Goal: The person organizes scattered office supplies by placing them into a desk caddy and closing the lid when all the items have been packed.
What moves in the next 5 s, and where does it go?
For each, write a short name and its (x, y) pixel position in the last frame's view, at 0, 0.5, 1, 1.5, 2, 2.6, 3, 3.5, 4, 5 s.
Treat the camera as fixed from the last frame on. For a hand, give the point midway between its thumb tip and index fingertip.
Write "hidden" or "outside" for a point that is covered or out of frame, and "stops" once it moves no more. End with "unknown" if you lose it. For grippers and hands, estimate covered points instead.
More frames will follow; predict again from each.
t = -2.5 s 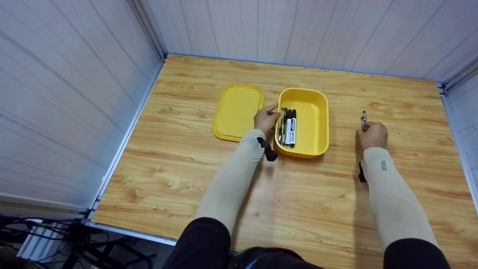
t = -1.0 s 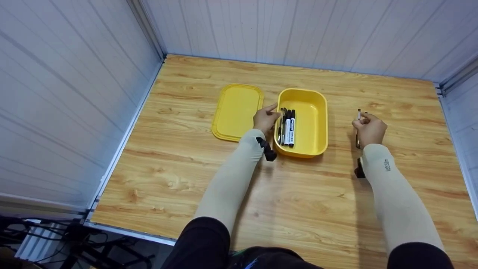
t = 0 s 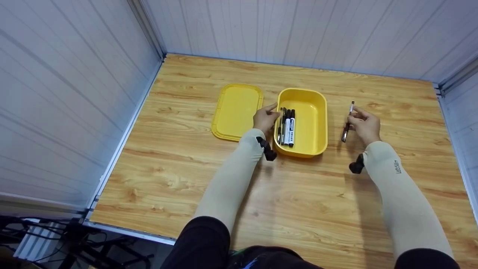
clear pen with black grip: (348, 122) (345, 122) (344, 122) (340, 122) (335, 123) (328, 124) (325, 125) (317, 124) (314, 123) (304, 124)
right hand: (349, 111) (344, 111) (342, 111) (337, 111) (333, 111) (325, 111) (321, 113) (316, 112) (312, 111) (302, 112)

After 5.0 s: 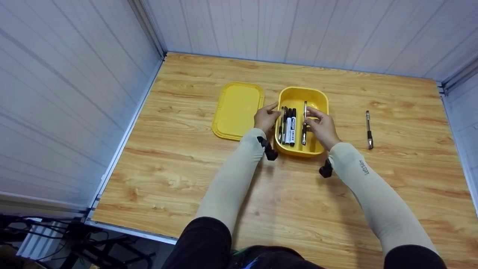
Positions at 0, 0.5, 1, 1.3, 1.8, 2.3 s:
clear pen with black grip: (305, 123) (302, 125) (299, 126) stops
right hand: (303, 111) (301, 113) (299, 115) (298, 116) stops

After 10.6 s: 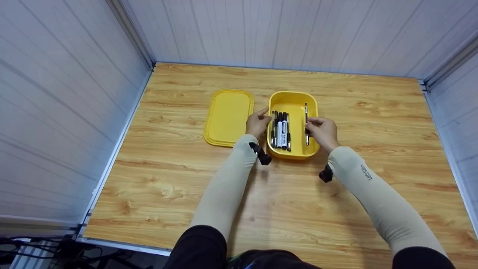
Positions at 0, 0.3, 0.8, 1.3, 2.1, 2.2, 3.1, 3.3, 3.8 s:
clear pen with black grip: (307, 124) (303, 125) (297, 126) (296, 125) (293, 130) stops
right hand: (304, 121) (300, 121) (295, 123) (294, 123) (291, 127) (290, 127) (287, 129) (286, 129) (310, 103)

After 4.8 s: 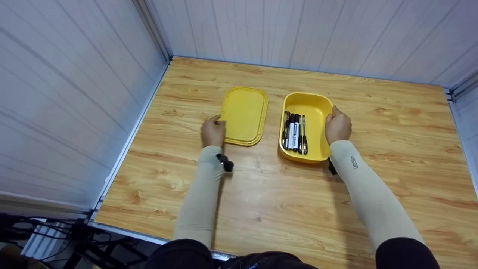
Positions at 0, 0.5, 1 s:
left hand: (221, 117) (214, 129) (213, 132)
right hand: (330, 108) (330, 108) (320, 94)

